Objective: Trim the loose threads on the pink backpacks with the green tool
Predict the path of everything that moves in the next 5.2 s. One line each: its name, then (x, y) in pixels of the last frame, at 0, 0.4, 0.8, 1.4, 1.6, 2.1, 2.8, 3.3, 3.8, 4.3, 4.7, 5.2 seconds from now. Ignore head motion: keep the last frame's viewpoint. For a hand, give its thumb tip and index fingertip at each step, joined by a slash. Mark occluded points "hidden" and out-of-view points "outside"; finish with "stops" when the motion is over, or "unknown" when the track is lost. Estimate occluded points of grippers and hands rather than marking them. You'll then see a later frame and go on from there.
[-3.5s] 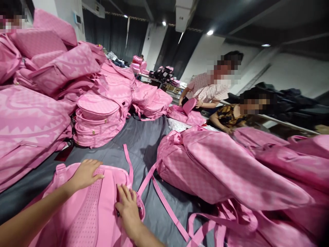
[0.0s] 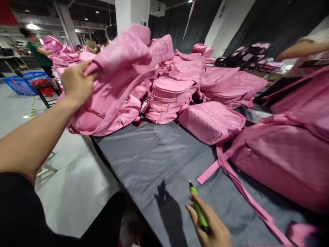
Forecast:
pink backpack: (121, 75) (98, 193) outside outside outside outside (159, 231) (157, 235) (159, 232) (158, 232) (160, 228) (160, 225)
green pen-shaped trimming tool: (199, 208) hidden outside outside outside outside outside outside outside outside outside outside
left hand: (96, 78)/(92, 75) (58, 134)/(61, 143) unknown

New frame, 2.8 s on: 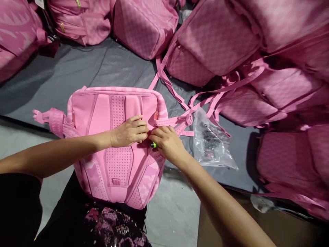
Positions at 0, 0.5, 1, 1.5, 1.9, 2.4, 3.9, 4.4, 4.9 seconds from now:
pink backpack: (118, 145) (117, 148) (116, 146) (117, 146) (117, 143) (119, 141) (132, 201) (135, 181) (134, 175)
green pen-shaped trimming tool: (154, 145) (150, 144) (178, 121) (179, 157) (179, 151) (171, 153) (177, 206) (148, 196) (156, 167)
left hand: (145, 138)/(144, 138) (137, 112)/(133, 96) (137, 121)/(144, 109) (148, 146)/(146, 140) (151, 142)/(147, 142) (149, 138)/(147, 141) (148, 186)/(144, 177) (132, 127)/(149, 109) (138, 138)/(164, 123)
right hand: (150, 139)/(149, 139) (151, 133)/(148, 133) (166, 106)/(162, 105) (181, 157)/(170, 143) (164, 145)/(165, 146) (156, 146)/(158, 144) (157, 186)/(155, 181) (133, 188)/(132, 174) (147, 162)/(147, 154)

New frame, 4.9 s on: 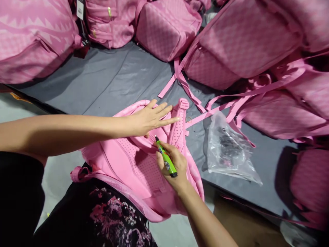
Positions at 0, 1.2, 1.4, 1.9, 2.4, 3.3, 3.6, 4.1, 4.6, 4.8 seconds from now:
pink backpack: (144, 165) (144, 159) (143, 158) (141, 157) (140, 156) (143, 166) (148, 169) (151, 172) (150, 168) (149, 165)
green pen-shaped trimming tool: (166, 158) (164, 144) (164, 143) (161, 142) (159, 143) (144, 147) (141, 146) (141, 143) (139, 138) (139, 137)
left hand: (151, 132)/(178, 118) (150, 129)/(171, 113) (151, 126)/(170, 113) (151, 123)/(170, 113) (151, 125)/(169, 113) (128, 127)/(154, 101) (129, 120)/(153, 103) (126, 124)/(153, 102) (125, 118)/(151, 103) (125, 117)/(150, 103)
right hand: (158, 153)/(159, 145) (159, 144)/(153, 137) (157, 142)/(152, 136) (156, 141)/(149, 138) (159, 142)/(150, 140) (138, 144)/(135, 139) (135, 144)/(131, 138) (136, 142)/(133, 136) (134, 137)/(132, 129) (133, 134)/(131, 128)

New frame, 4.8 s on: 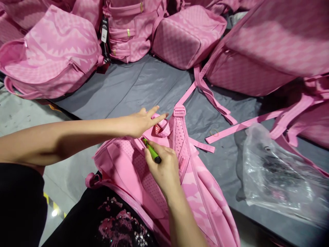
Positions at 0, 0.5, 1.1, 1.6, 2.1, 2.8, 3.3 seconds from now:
pink backpack: (163, 185) (160, 181) (157, 181) (141, 163) (143, 164) (165, 196) (153, 202)
green pen-shaped trimming tool: (152, 151) (149, 148) (149, 148) (287, 234) outside outside (235, 230)
small black hang tag: hidden hidden hidden hidden hidden outside (192, 187)
left hand: (138, 129)/(166, 114) (139, 127)/(165, 114) (139, 126)/(164, 114) (141, 122)/(156, 111) (137, 122)/(153, 110) (181, 139)/(193, 119) (176, 174)/(175, 176)
right hand: (146, 148)/(144, 141) (145, 147)/(143, 140) (143, 146)/(140, 138) (270, 207)/(245, 181) (274, 186)/(289, 192) outside (219, 206)/(208, 193)

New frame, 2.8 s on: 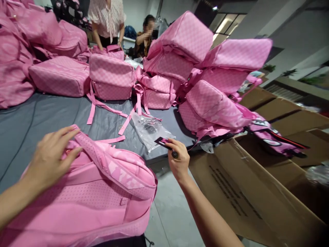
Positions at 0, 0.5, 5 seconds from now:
pink backpack: (90, 192) (62, 70) (62, 70)
pink backpack: outside outside (70, 193)
green pen-shaped trimming tool: (175, 154) (117, 171) (117, 177)
small black hang tag: (162, 142) (98, 170) hidden
left hand: (81, 148)/(83, 132) (88, 172)/(88, 173) (41, 225)/(47, 202)
right hand: (171, 149)/(164, 144) (111, 167)/(103, 166) (101, 176)/(96, 174)

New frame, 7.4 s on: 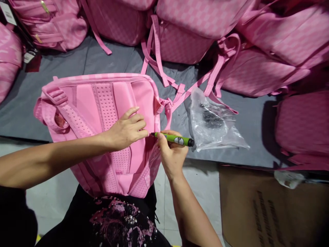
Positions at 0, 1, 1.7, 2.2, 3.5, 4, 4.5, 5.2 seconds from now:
pink backpack: (105, 134) (84, 170) (119, 176) (118, 167) (114, 163) (115, 163) (122, 168) (119, 165)
green pen-shaped trimming tool: (173, 139) (158, 214) (120, 182) (130, 153) (122, 145) (121, 146) (105, 145) (98, 142)
left hand: (141, 131)/(139, 135) (118, 164)/(103, 162) (113, 135)/(121, 105) (114, 131)/(131, 110) (112, 122)/(128, 111) (110, 124)/(127, 110) (93, 133)/(109, 101) (82, 130)/(109, 104)
right hand: (155, 134)/(157, 134) (135, 189)/(123, 190) (107, 177)/(104, 167) (125, 155)/(118, 147) (116, 145)/(112, 139) (115, 145)/(113, 139) (98, 145)/(94, 137) (91, 144)/(90, 136)

